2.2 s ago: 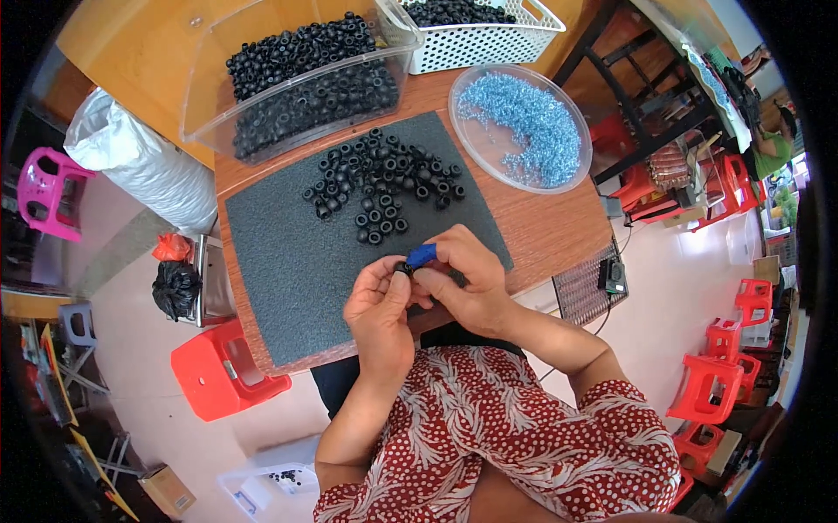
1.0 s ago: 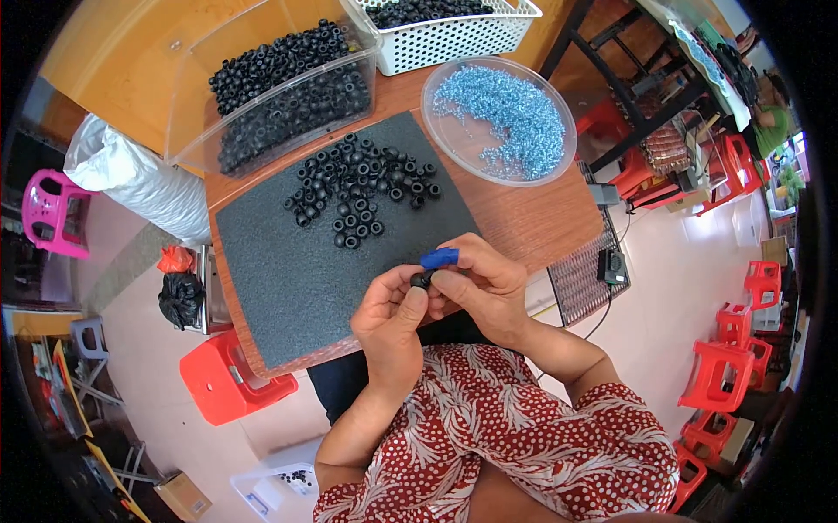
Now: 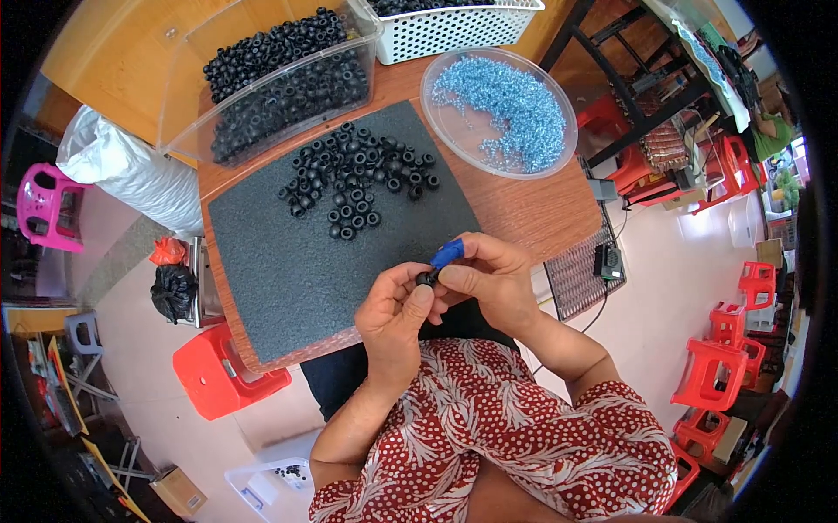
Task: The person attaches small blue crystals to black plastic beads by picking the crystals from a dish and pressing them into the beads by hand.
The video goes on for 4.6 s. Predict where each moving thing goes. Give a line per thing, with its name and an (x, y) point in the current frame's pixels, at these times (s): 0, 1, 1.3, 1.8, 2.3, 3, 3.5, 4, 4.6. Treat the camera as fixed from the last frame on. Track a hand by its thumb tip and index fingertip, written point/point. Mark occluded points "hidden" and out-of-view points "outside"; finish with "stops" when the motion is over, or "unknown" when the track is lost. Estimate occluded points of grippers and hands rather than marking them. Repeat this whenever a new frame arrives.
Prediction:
black plastic bead: (427, 278) (425, 282) (428, 281) (428, 281) (432, 278) (438, 273) (440, 275) (438, 280) (445, 277)
left hand: (428, 286)/(423, 266) (430, 289)/(425, 270) (431, 286)/(429, 268) (426, 285)/(428, 269) (429, 282)/(434, 270) (423, 274)/(430, 268) (426, 268)/(436, 262) (429, 277)/(445, 273) (432, 270)/(446, 271)
right hand: (446, 272)/(449, 267) (443, 278)/(446, 266) (444, 281)/(447, 270) (443, 276)/(448, 268) (446, 279)/(449, 266) (439, 297)/(446, 263) (441, 291)/(450, 266) (446, 299)/(448, 266) (449, 290)/(450, 261)

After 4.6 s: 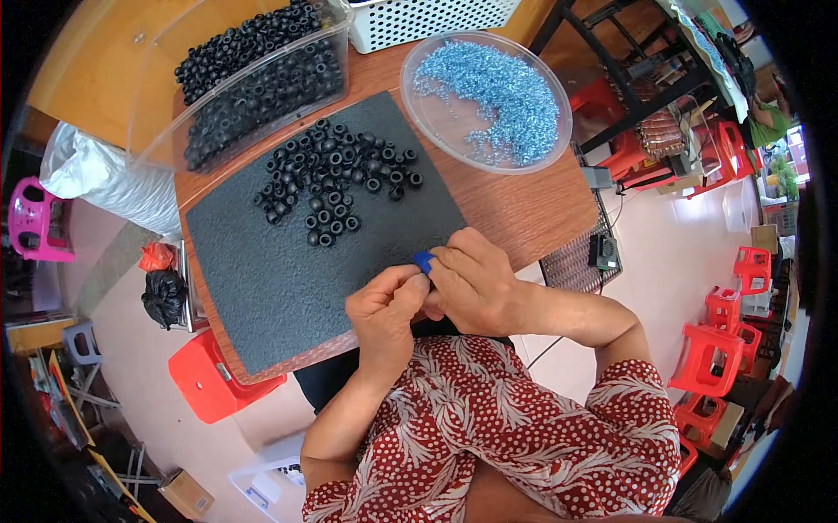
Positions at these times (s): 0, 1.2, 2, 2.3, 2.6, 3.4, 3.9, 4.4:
black plastic bead: (431, 282) (436, 274) (448, 272) (446, 271) (444, 272) (447, 270) (441, 267) (440, 274)
left hand: (416, 276)/(432, 276) (427, 276)/(439, 269) (433, 264)/(444, 263) (435, 270)/(449, 268) (434, 272)/(442, 265) (438, 273)/(447, 267) (433, 268)/(432, 258) (429, 268)/(435, 260)
right hand: (436, 295)/(435, 267) (450, 286)/(460, 274) (447, 285)/(459, 269) (455, 284)/(463, 264) (452, 289)/(454, 256) (457, 281)/(459, 263) (455, 271)/(461, 254) (457, 272)/(456, 257)

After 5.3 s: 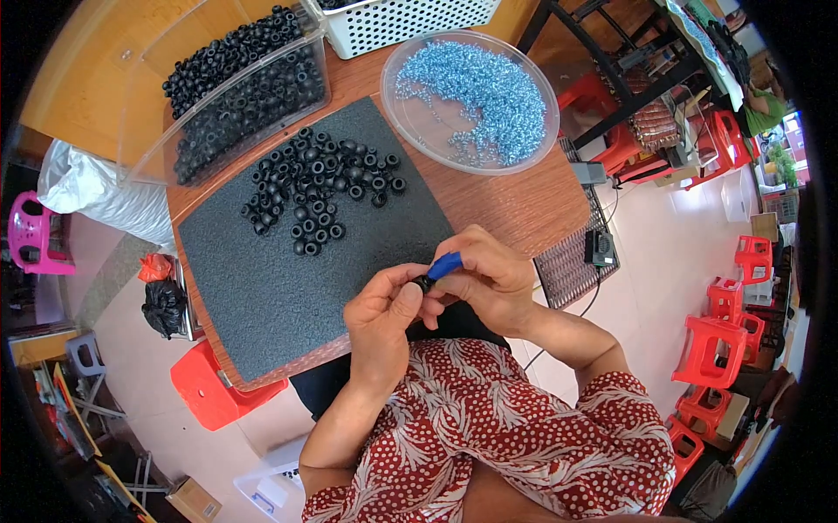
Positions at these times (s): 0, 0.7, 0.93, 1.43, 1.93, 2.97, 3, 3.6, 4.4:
black plastic bead: (423, 282) (428, 287) (428, 285) (434, 287) (438, 291) (435, 274) (435, 274) (429, 267) (346, 283)
left hand: (414, 281)/(424, 268) (422, 285)/(432, 275) (422, 284)/(433, 274) (426, 284)/(439, 275) (432, 288)/(443, 279) (426, 274)/(436, 269) (426, 275)/(437, 269) (422, 271)/(435, 263) (333, 282)/(337, 268)
right hand: (443, 281)/(443, 270) (445, 285)/(449, 274) (443, 284)/(449, 272) (445, 285)/(451, 274) (445, 290)/(452, 277) (435, 293)/(439, 258) (436, 292)/(439, 259) (438, 284)/(438, 255) (436, 251)/(429, 233)

